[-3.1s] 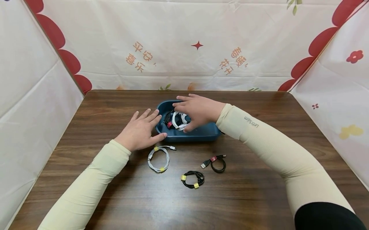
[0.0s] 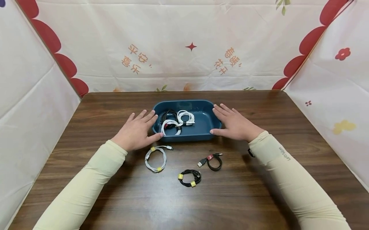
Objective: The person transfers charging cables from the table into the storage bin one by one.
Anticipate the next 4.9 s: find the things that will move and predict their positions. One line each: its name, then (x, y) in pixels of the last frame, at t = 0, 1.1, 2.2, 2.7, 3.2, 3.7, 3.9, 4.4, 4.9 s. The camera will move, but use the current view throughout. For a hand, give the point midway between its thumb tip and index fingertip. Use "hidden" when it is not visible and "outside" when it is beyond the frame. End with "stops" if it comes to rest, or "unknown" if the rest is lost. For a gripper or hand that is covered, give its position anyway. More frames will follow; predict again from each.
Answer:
white coiled cable with yellow ties: (156, 159) (156, 159) (153, 156) (153, 156) (153, 156) (152, 158) (152, 160) (149, 165) (151, 161)
left hand: (166, 125) (161, 156) (161, 156) (160, 156) (161, 156) (160, 158) (160, 160) (158, 165) (160, 162)

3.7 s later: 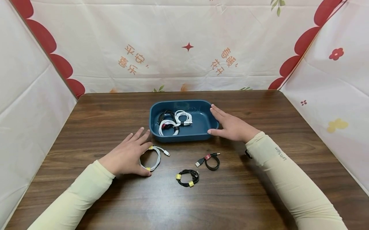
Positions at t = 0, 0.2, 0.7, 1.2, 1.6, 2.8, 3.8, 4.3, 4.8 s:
white coiled cable with yellow ties: (150, 158) (150, 161) (146, 165) (149, 162) (157, 152) (183, 126) (196, 119) (191, 127) (189, 128)
left hand: (158, 159) (158, 161) (155, 165) (158, 162) (165, 153) (192, 127) (204, 121) (199, 127) (197, 126)

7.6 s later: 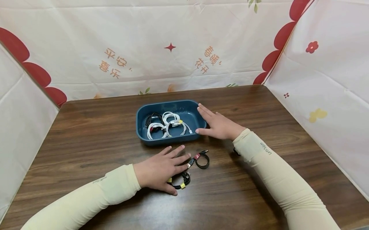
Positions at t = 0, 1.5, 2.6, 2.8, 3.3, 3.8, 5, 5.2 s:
black coiled cable with yellow ties: (179, 180) (180, 186) (181, 185) (181, 184) (181, 180) (181, 171) (184, 133) (184, 126)
left hand: (189, 180) (189, 186) (184, 186) (185, 184) (186, 180) (185, 172) (190, 135) (191, 127)

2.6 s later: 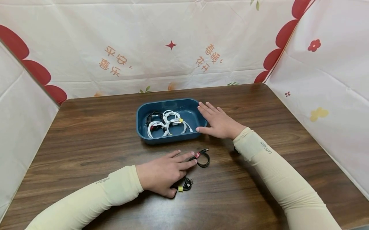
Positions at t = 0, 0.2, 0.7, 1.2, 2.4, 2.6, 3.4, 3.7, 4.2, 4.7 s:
black coiled cable with yellow ties: (182, 184) (181, 183) (181, 179) (181, 170) (185, 132) (185, 125) (185, 112) (187, 113) (186, 116) (183, 117)
left hand: (185, 185) (186, 183) (186, 179) (186, 171) (191, 134) (191, 126) (191, 113) (194, 114) stops

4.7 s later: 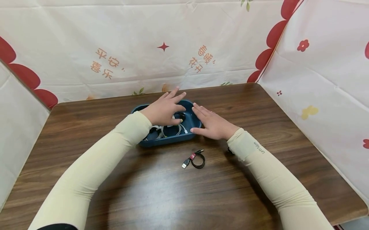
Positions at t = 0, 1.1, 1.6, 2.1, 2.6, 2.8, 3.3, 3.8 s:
black USB cable with red tie: (197, 160) (197, 160) (197, 160) (197, 161) (194, 165) (194, 165) (192, 169) (190, 176)
left hand: (190, 116) (201, 164) (208, 162) (207, 163) (202, 164) (203, 165) (201, 169) (196, 178)

